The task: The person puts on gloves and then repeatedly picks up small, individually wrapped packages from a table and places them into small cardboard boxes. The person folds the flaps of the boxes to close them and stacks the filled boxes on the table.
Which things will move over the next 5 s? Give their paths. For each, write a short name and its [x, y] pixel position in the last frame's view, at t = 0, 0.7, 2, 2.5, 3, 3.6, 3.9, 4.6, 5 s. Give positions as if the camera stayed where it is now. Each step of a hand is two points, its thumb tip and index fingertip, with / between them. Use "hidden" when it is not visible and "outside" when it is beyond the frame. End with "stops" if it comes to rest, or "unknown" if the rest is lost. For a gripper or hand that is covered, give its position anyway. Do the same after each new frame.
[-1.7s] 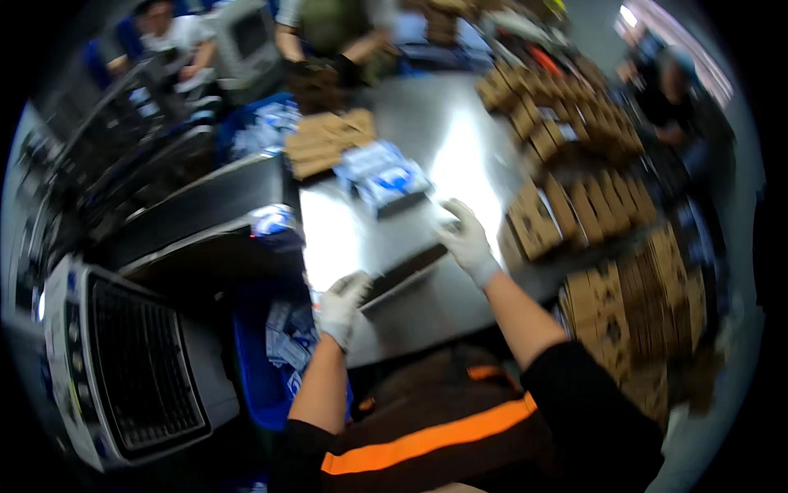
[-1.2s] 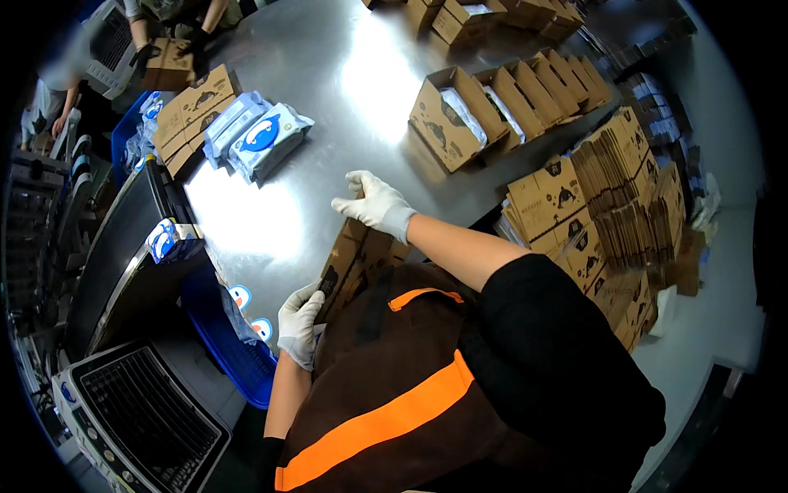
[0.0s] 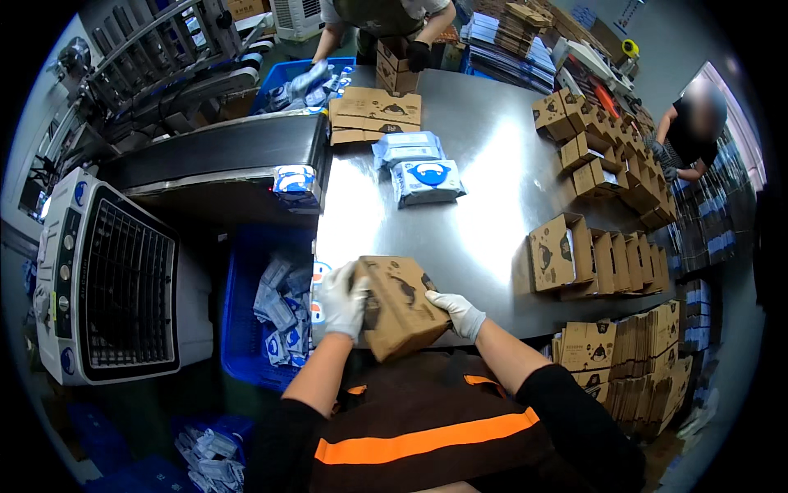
brown printed cardboard box: [400, 307] [378, 283] [430, 324] [441, 309] [515, 247] [596, 241] [603, 247] stops
brown printed cardboard box: [587, 345] [587, 345] [587, 345] [587, 345] [587, 345] [578, 348] [583, 353] [458, 294] [433, 272]
bunch of blue wet wipe packs: [427, 182] [427, 182] [447, 298] [430, 311] [506, 250] [589, 241] [599, 244] hidden hidden
left hand: [369, 279]/[352, 262] [345, 259]/[340, 251] [403, 266]/[402, 260] [416, 276]/[390, 261] [513, 249]/[494, 249] [594, 241]/[582, 252] [574, 337]/[570, 319] [444, 263]/[441, 256] [389, 268]/[389, 266]
right hand: [431, 289]/[422, 293] [381, 323]/[384, 320] [456, 321]/[441, 252] [436, 312]/[438, 293] [548, 324]/[553, 312] [563, 384]/[567, 383] [563, 380]/[570, 383] [491, 306]/[485, 298] [472, 250]/[499, 236]

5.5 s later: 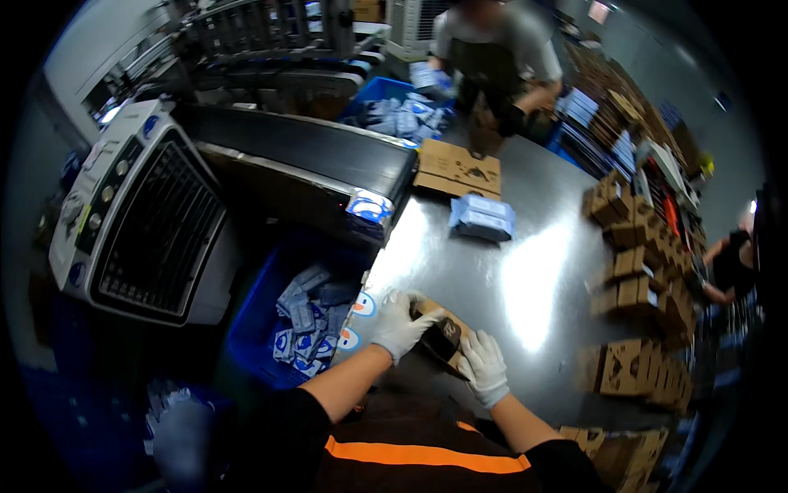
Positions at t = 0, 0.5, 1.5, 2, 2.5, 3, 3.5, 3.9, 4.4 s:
brown printed cardboard box: [441, 335] [408, 320] [408, 327] [441, 377] [464, 364] [557, 364] [609, 360] hidden hidden
bunch of blue wet wipe packs: [481, 218] [481, 218] [476, 275] [485, 358] [458, 360] [565, 357] hidden hidden hidden
left hand: [439, 312]/[424, 301] [368, 300]/[365, 295] [376, 293]/[375, 284] [437, 324]/[441, 313] [455, 326]/[461, 317] [488, 365]/[481, 358] [415, 401]/[412, 396] [328, 413]/[334, 417] [305, 380]/[308, 385]
right hand: [460, 357]/[467, 339] [438, 320]/[436, 318] [482, 303]/[505, 263] [485, 391]/[505, 326] [467, 370]/[475, 357] [553, 384]/[561, 380] [600, 360]/[617, 347] [413, 379]/[404, 374] [352, 331]/[351, 326]

